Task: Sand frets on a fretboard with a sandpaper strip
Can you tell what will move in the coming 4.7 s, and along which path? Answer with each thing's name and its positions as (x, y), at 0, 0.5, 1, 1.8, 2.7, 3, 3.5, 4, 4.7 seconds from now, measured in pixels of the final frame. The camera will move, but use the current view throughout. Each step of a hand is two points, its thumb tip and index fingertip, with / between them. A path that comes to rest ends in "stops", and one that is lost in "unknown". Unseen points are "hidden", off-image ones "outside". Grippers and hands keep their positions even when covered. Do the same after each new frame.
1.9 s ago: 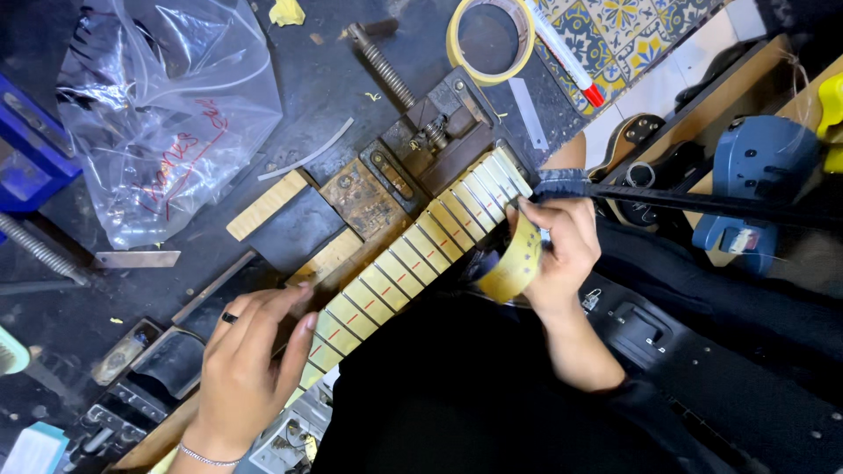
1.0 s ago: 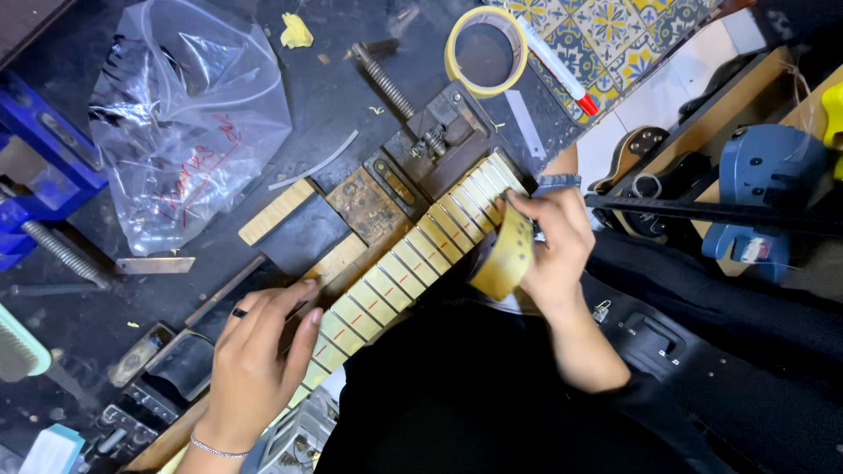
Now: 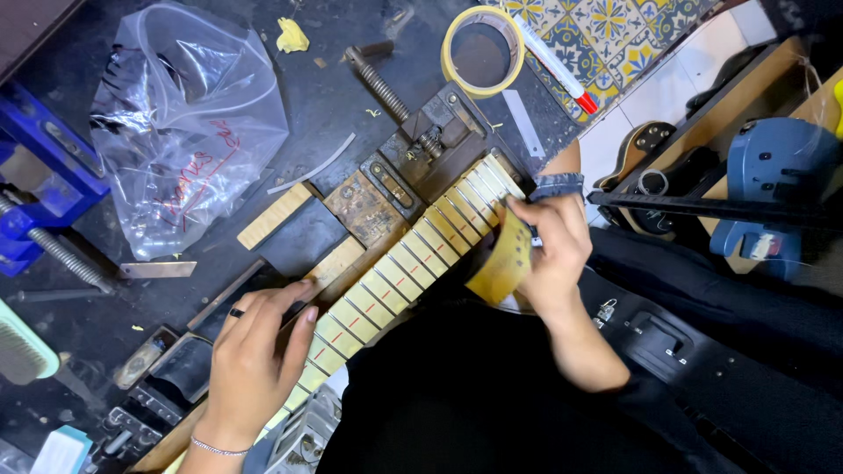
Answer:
yellow-backed sandpaper strip: (504, 258) (510, 259) (501, 255) (460, 209) (533, 270) (477, 210) (470, 207) (469, 207) (506, 259)
right hand: (496, 208)/(506, 199) (495, 209)/(506, 197) (495, 206)/(502, 191) (489, 176)/(480, 163) (508, 210)/(513, 204) (472, 178)/(480, 167) (470, 172)/(476, 172) (467, 171)/(476, 171) (497, 210)/(508, 203)

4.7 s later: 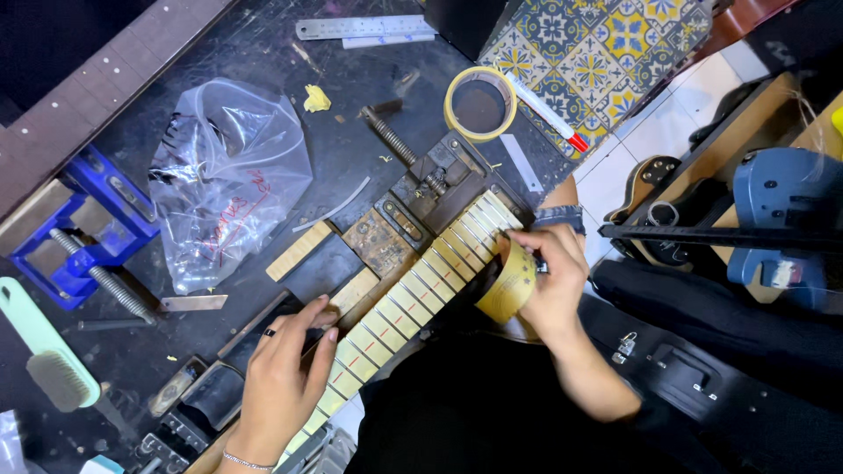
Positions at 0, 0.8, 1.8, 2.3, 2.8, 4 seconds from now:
yellow-backed sandpaper strip: (510, 283) (491, 258) (477, 252) (487, 259) (484, 253) (516, 279)
right hand: (499, 238)/(508, 231) (479, 221)/(487, 219) (476, 211)/(484, 217) (477, 219)/(486, 218) (476, 212)/(485, 214) (499, 232)/(507, 231)

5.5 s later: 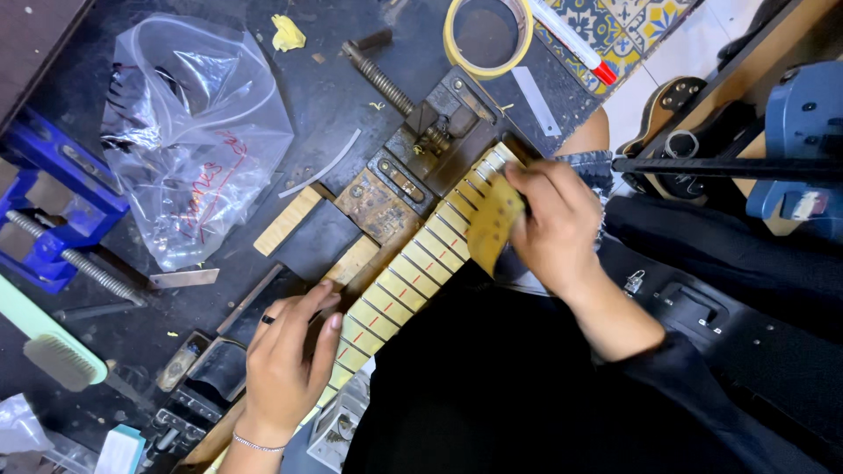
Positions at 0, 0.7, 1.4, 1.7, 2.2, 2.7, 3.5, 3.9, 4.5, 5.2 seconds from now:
yellow-backed sandpaper strip: (494, 224) (487, 223) (507, 245) (497, 233) (500, 242) (502, 244) (465, 206) (495, 231) (469, 208) (488, 229)
right hand: (502, 179)/(512, 169) (519, 184)/(505, 167) (516, 192)/(527, 181) (513, 183)/(513, 182) (514, 195)/(515, 179) (508, 193)/(517, 182) (504, 169)/(491, 157) (525, 180)/(513, 171) (509, 176)/(496, 162) (516, 184)/(506, 174)

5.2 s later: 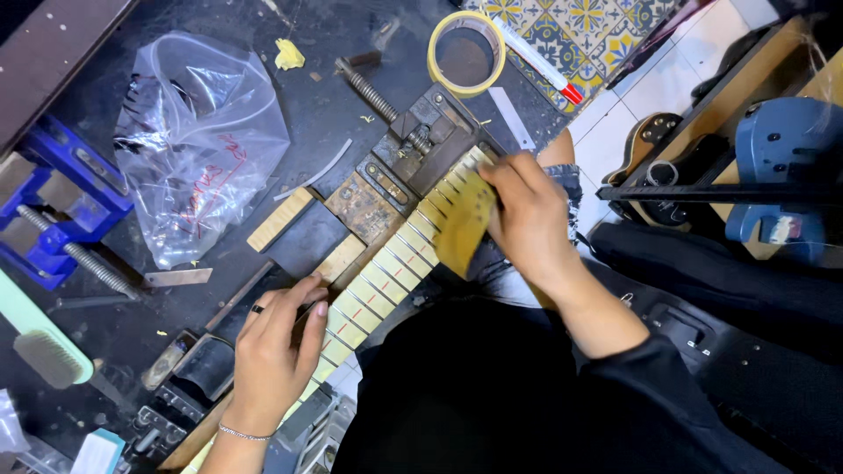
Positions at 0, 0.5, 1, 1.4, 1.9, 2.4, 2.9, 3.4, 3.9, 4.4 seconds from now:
yellow-backed sandpaper strip: (465, 224) (445, 212) (500, 255) (460, 221) (447, 199) (529, 261) (514, 256) (505, 249) stops
right hand: (490, 182)/(480, 172) (490, 188)/(471, 166) (500, 207)/(508, 195) (490, 186)/(473, 171) (483, 175)/(473, 168) (505, 216)/(510, 205) (497, 204)/(498, 199) (495, 200)/(497, 194) stops

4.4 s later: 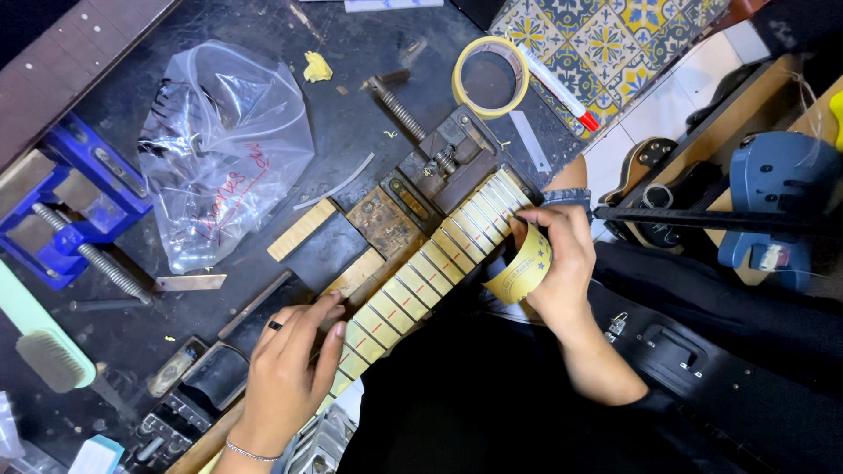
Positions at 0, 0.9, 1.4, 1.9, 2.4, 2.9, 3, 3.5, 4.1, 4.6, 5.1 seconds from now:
yellow-backed sandpaper strip: (524, 267) (530, 279) (535, 274) (512, 260) (498, 245) (533, 319) (530, 330) (515, 392) (585, 455) outside outside
left hand: (339, 329)/(337, 297) (344, 333)/(342, 302) (341, 325)/(339, 297) (342, 321)/(341, 293) (344, 329)/(341, 300) (345, 328)/(343, 301) (343, 329)/(343, 302) (362, 366)/(357, 342) (507, 407)/(485, 379) (510, 410)/(492, 384) (521, 402)/(510, 374)
right hand: (516, 223)/(521, 212) (526, 238)/(530, 230) (529, 226)/(533, 216) (515, 215)/(522, 202) (508, 218)/(506, 199) (509, 264)/(512, 258) (497, 274)/(498, 266) (468, 346)/(463, 334) (512, 399)/(499, 380) (513, 428)/(518, 398) (528, 440)/(532, 417)

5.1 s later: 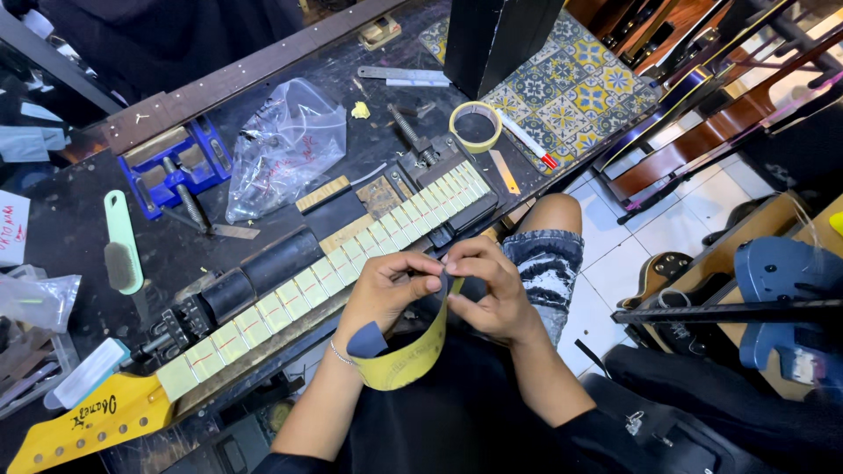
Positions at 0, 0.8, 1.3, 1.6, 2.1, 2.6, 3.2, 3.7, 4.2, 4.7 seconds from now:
yellow-backed sandpaper strip: (414, 357) (498, 342) (540, 344) (684, 414) (574, 290) (499, 249) (542, 206) (533, 219) (535, 216) (529, 219)
left hand: (447, 279)/(444, 266) (460, 288)/(452, 265) (511, 273)/(516, 251) (699, 331)/(723, 328) (531, 247)/(553, 233) (479, 284)/(502, 252) (473, 252)/(479, 232) (482, 249)/(479, 227) stops
right hand: (444, 294)/(446, 268) (447, 280)/(461, 266) (420, 281)/(418, 242) (386, 289)/(341, 297) (455, 278)/(424, 267) (552, 261)/(494, 244) (514, 233)/(496, 235) (497, 236)/(488, 228) (500, 234)/(492, 232) (499, 235)/(488, 237)

